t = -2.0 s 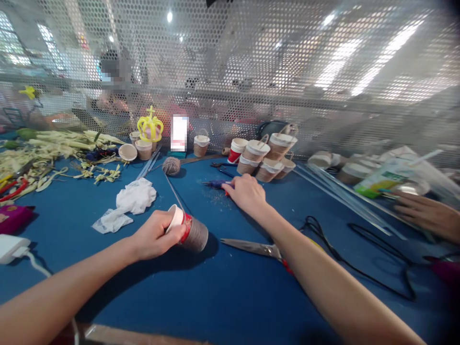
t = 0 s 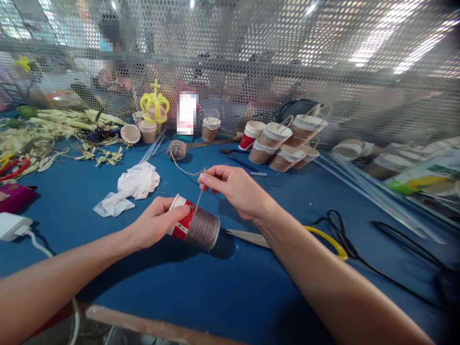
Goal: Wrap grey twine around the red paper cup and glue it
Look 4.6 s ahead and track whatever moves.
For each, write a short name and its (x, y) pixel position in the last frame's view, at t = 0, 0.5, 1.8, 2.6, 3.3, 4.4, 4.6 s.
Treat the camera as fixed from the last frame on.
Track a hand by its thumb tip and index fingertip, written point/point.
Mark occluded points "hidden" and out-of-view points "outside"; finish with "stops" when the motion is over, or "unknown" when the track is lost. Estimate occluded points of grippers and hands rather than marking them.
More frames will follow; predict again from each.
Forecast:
red paper cup wrapped in grey twine: (195, 224) (196, 223) (189, 208) (191, 217) (190, 214) stops
blue hot glue gun: (239, 170) (239, 170) (239, 170) (239, 170) (239, 170) (258, 199) (251, 213)
grey twine: (199, 182) (197, 181) (174, 173) stops
left hand: (190, 207)/(189, 222) (189, 208)/(188, 224) (182, 193)/(188, 203) (192, 196)/(192, 205) (190, 201)/(190, 212) (185, 203)/(189, 212) (185, 204)/(191, 213)
right hand: (199, 176)/(202, 185) (197, 181)/(199, 190) (198, 175)/(194, 190) (203, 232)/(199, 206) (216, 213)/(217, 192) (240, 213)/(239, 221) (230, 230)/(234, 237)

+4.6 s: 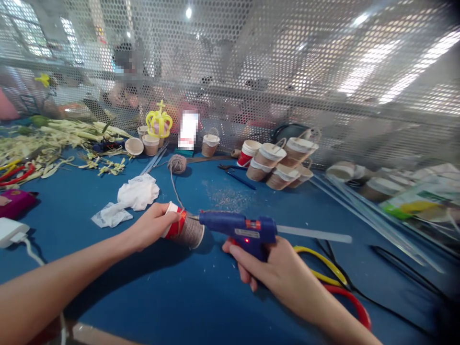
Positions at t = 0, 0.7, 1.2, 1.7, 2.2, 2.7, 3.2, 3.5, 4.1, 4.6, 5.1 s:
blue hot glue gun: (244, 230) (234, 254) (234, 255) (235, 257) (239, 248) (242, 249) (243, 244) (244, 239) (244, 238) (242, 245) (235, 259)
left hand: (182, 217)/(188, 227) (187, 218)/(192, 228) (186, 218)/(193, 229) (188, 222)/(198, 232) (189, 221)/(199, 233) (187, 224)/(198, 234) (185, 226)/(197, 235) (185, 228)/(194, 239) (184, 228)/(196, 238) (184, 226)/(194, 236) (188, 225)/(199, 237)
right hand: (225, 246)/(229, 254) (224, 258)/(229, 265) (227, 264)/(231, 270) (227, 263)/(233, 271) (229, 258)/(232, 261) (233, 255)/(238, 264) (233, 244)/(232, 259) (234, 244)/(233, 256) (235, 245)/(233, 257) (233, 250)/(235, 261) (230, 265)/(236, 274)

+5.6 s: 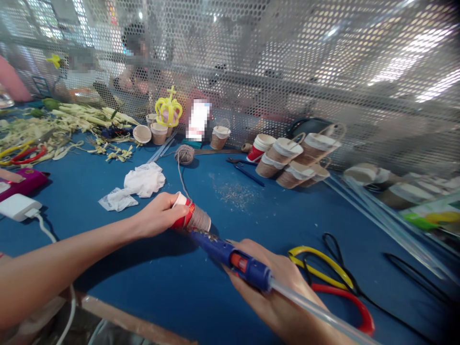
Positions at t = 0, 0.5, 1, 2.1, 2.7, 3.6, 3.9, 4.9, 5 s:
red paper cup wrapped in grey twine: (191, 216) (191, 220) (193, 221) (192, 222) (195, 222) (198, 226) (197, 228) (192, 231) (193, 233)
blue hot glue gun: (234, 259) (248, 236) (250, 226) (255, 231) (271, 189) (251, 188) stops
grey twine: (181, 178) (181, 178) (181, 178) (181, 178) (181, 178) (186, 182) (208, 188) (210, 190) (211, 190)
left hand: (191, 214)/(201, 226) (190, 215)/(201, 224) (186, 218)/(189, 229) (188, 218)/(191, 230) (189, 219)/(189, 232) (190, 222)/(179, 231) (194, 213)/(187, 225) (191, 212)/(189, 221) (192, 214)/(191, 222)
right hand: (233, 264)/(232, 272) (238, 242)/(235, 250) (233, 234)/(238, 245) (236, 241)/(250, 260) (254, 201)/(255, 208) (192, 189)/(186, 198) (207, 186)/(207, 191) (213, 182)/(214, 189) (212, 183)/(213, 190)

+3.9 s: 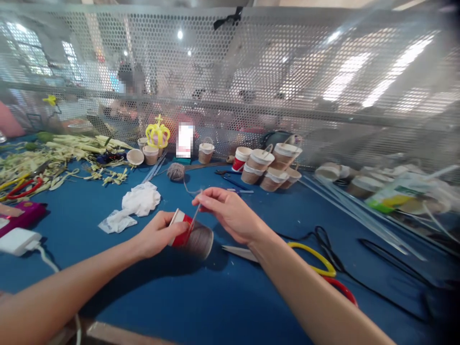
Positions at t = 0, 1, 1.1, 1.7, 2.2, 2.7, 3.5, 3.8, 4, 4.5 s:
red paper cup wrapped in grey twine: (193, 237) (189, 241) (190, 242) (193, 242) (194, 243) (195, 242) (192, 222) (193, 226) stops
grey twine: (197, 199) (199, 202) (200, 202) (198, 206) (196, 209) (192, 206) (185, 194) stops
left hand: (189, 223)/(184, 235) (187, 223)/(186, 232) (187, 225)/(187, 233) (188, 228)/(185, 241) (189, 230)/(185, 242) (188, 233)/(184, 245) (191, 225)/(195, 217) (190, 231)/(194, 222) stops
right hand: (197, 198)/(198, 203) (201, 194)/(203, 200) (201, 195)/(203, 201) (198, 200)/(200, 208) (195, 206)/(196, 212) (191, 212)/(193, 219) (199, 217)/(197, 211) (198, 222)/(197, 215) stops

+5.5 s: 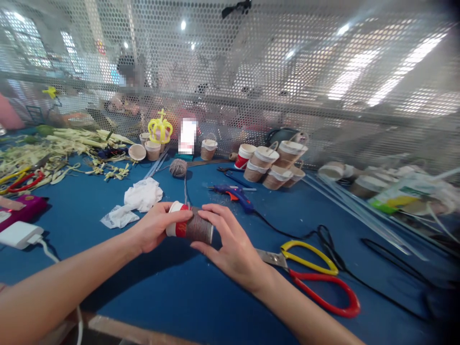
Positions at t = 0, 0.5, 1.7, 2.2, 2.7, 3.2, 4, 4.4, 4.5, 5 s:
blue hot glue gun: (236, 193) (236, 193) (236, 193) (233, 193) (236, 182) (238, 222) (226, 241) (227, 240) (226, 242) (231, 236)
left hand: (193, 212)/(190, 215) (191, 216)/(190, 219) (194, 220)/(193, 226) (192, 215)/(194, 217) (191, 211)/(195, 215) (191, 210)/(192, 219) (190, 210)/(189, 217) (190, 211)/(188, 219) (190, 212)/(189, 220) (191, 215)/(190, 224)
right hand: (196, 241)/(197, 214) (193, 242)/(199, 210) (191, 243)/(195, 217) (234, 187)/(235, 190) (239, 196)/(242, 187) (227, 236)/(230, 245) (226, 249)/(221, 249) (229, 249)/(223, 249) (229, 250)/(224, 251) (231, 243)/(232, 249)

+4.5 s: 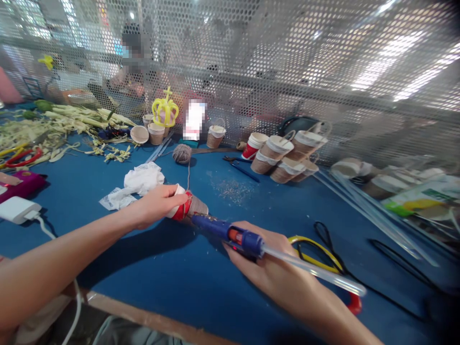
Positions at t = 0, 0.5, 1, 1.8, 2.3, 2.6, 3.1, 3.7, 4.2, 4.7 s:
blue hot glue gun: (231, 234) (237, 227) (238, 227) (229, 240) (242, 223) (245, 215) (245, 219) (246, 219) (233, 235) (245, 213)
right hand: (232, 241)/(226, 242) (235, 234)/(235, 241) (234, 237)/(235, 244) (233, 248)/(225, 243) (235, 231)/(234, 238) (238, 226)/(236, 238) (238, 229)/(235, 239) (238, 231)/(241, 243) (233, 241)/(232, 251) (233, 224)/(243, 240)

